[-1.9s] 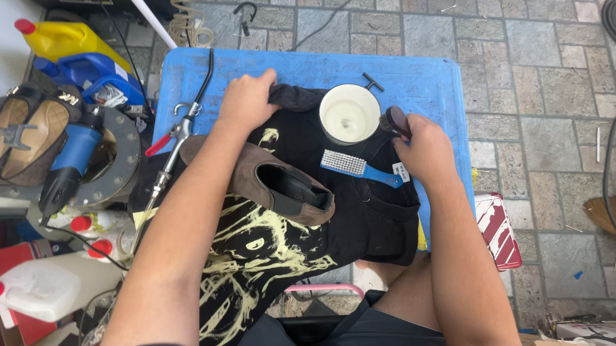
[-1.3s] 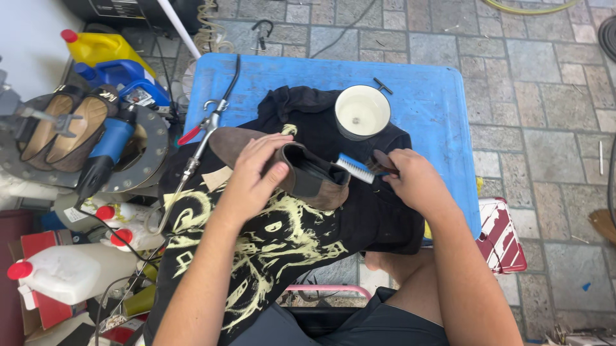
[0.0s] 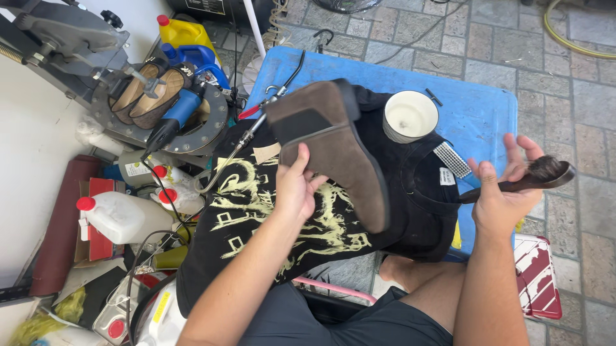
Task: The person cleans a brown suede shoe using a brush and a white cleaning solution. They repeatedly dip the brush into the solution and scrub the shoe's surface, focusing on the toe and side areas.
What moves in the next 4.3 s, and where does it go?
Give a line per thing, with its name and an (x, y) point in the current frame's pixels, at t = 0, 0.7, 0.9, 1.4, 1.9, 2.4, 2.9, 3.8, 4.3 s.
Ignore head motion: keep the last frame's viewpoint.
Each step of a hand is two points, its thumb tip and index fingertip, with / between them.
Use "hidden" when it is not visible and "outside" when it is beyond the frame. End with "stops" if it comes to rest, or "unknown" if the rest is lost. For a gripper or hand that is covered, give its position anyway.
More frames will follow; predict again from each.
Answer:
brown suede ankle boot: (332, 149) (331, 166) (338, 172) (326, 171) (329, 168) (332, 170) (328, 164) (315, 177) (314, 179)
dark wooden-handled brush: (520, 182) (439, 168) (443, 167) (454, 165) (452, 151) (439, 138) (438, 129) (396, 161) (371, 161)
left hand: (304, 146)/(306, 144) (363, 225)/(365, 218) (344, 184)/(347, 137) (336, 178)/(326, 142) (333, 161)/(317, 133) (326, 171)/(315, 145) (323, 154)/(305, 142) (286, 172)/(289, 154) (285, 172)/(289, 156)
right hand: (481, 168)/(518, 151) (402, 185)/(423, 164) (397, 194)/(434, 152) (444, 182)/(448, 170) (449, 160)/(460, 143) (445, 151)/(449, 135) (440, 146)/(452, 135) (393, 179)/(403, 167) (367, 178)/(378, 164)

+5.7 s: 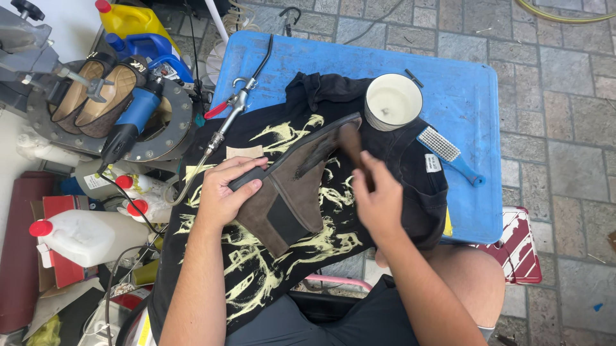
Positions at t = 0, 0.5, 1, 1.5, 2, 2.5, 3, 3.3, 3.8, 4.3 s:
dark wooden-handled brush: (356, 154) (350, 157) (308, 188) (406, 122) (406, 118) (412, 117) (414, 128) (387, 133) (345, 145) (335, 148)
left hand: (259, 184)/(264, 160) (259, 185)/(263, 163) (256, 184)/(261, 164) (253, 180)/(257, 159) (254, 186)/(257, 165) (251, 180)/(257, 164) (235, 164)/(250, 163) (241, 168)/(252, 165) (250, 170)/(254, 165) (250, 175)/(254, 167)
right hand: (356, 173)/(363, 156) (354, 174)/(360, 156) (323, 204)/(324, 182) (410, 143)/(418, 127) (409, 132)/(419, 120) (417, 138)/(430, 133) (412, 148)/(424, 137) (389, 159)/(396, 146) (349, 166)/(357, 153) (341, 169)/(347, 155)

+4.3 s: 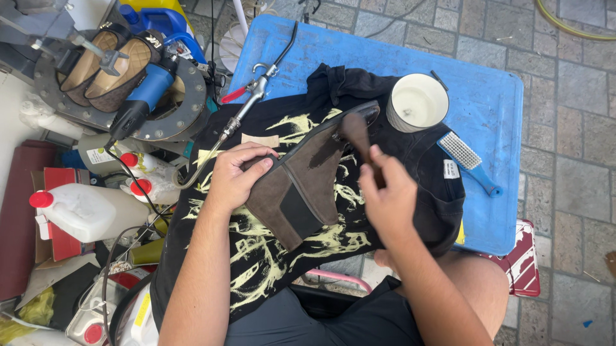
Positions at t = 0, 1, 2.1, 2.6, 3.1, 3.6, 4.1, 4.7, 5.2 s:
brown suede ankle boot: (304, 177) (312, 171) (315, 173) (322, 180) (298, 178) (295, 169) stops
dark wooden-handled brush: (362, 144) (392, 131) (407, 129) (438, 119) (433, 118) (451, 115) (453, 118) (350, 157) (335, 161)
left hand: (270, 164)/(274, 156) (286, 166)/(291, 150) (415, 159)/(405, 156) (313, 183)/(310, 175) (266, 173)/(275, 157) (254, 166)/(267, 154) (265, 180)/(272, 147) (260, 191)/(276, 145) (255, 185)/(273, 142)
right hand: (365, 166)/(373, 152) (391, 153)/(400, 143) (404, 151)/(413, 138) (443, 136)/(454, 118) (440, 138)/(445, 132) (451, 138)/(464, 123) (454, 144)/(467, 132) (358, 180)/(362, 159) (346, 178)/(350, 161)

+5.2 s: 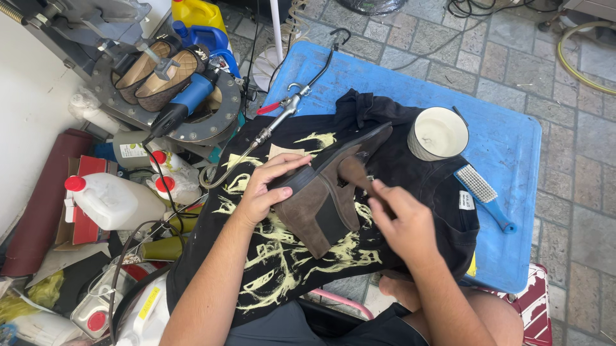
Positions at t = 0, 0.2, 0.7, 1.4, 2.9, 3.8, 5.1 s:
dark wooden-handled brush: (364, 183) (377, 172) (374, 171) (377, 168) (355, 194) (357, 183) (345, 189)
right hand: (372, 200)/(378, 184) (381, 191)/(387, 176) (379, 188)/(385, 174) (378, 185)/(384, 170) (361, 212)/(358, 194) (372, 198)/(374, 182) (351, 208)/(351, 189)

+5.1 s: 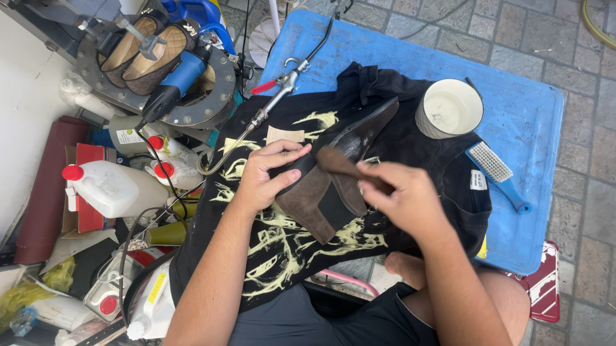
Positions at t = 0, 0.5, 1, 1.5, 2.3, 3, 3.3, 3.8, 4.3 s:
brown suede ankle boot: (329, 171) (330, 172) (330, 168) (314, 159) (318, 157) (318, 162) (318, 159) (316, 157) (314, 153)
dark wooden-handled brush: (350, 168) (380, 154) (369, 160) (485, 119) (476, 130) (476, 128) (475, 132) (451, 132) (410, 135)
left hand: (299, 175)/(308, 148) (295, 173)/(305, 148) (297, 168)/(300, 148) (291, 127)/(295, 120) (278, 131)/(282, 124) (281, 136)/(284, 127) (280, 134)/(282, 126) (279, 131)/(281, 123) (276, 127)/(280, 122)
right hand: (357, 188)/(357, 168) (383, 165)/(391, 155) (374, 174)/(378, 158) (474, 150)/(495, 125) (480, 152)/(490, 138) (478, 148)/(487, 138) (480, 147)/(488, 138) (460, 160)/(459, 140) (397, 164)/(413, 141)

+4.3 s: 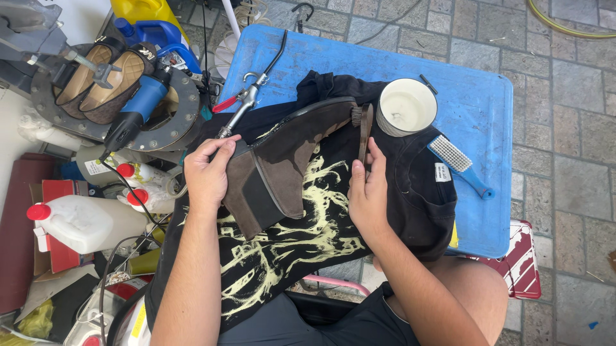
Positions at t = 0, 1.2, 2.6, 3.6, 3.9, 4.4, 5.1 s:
brown suede ankle boot: (275, 163) (276, 164) (280, 171) (286, 175) (281, 169) (284, 171) (280, 175)
dark wooden-handled brush: (365, 135) (366, 130) (360, 137) (425, 126) (425, 120) (359, 149) (317, 164)
left hand: (232, 143)/(237, 137) (232, 143)/(236, 138) (238, 151)/(240, 145) (241, 168)/(248, 152) (236, 172)/(250, 147) (243, 177)/(252, 148) (245, 178)/(251, 149)
right hand: (356, 165)/(369, 140) (366, 156)/(375, 135) (354, 161)/(364, 135) (425, 146)/(435, 125) (438, 144)/(439, 130) (379, 177)/(373, 154) (329, 183)/(334, 169)

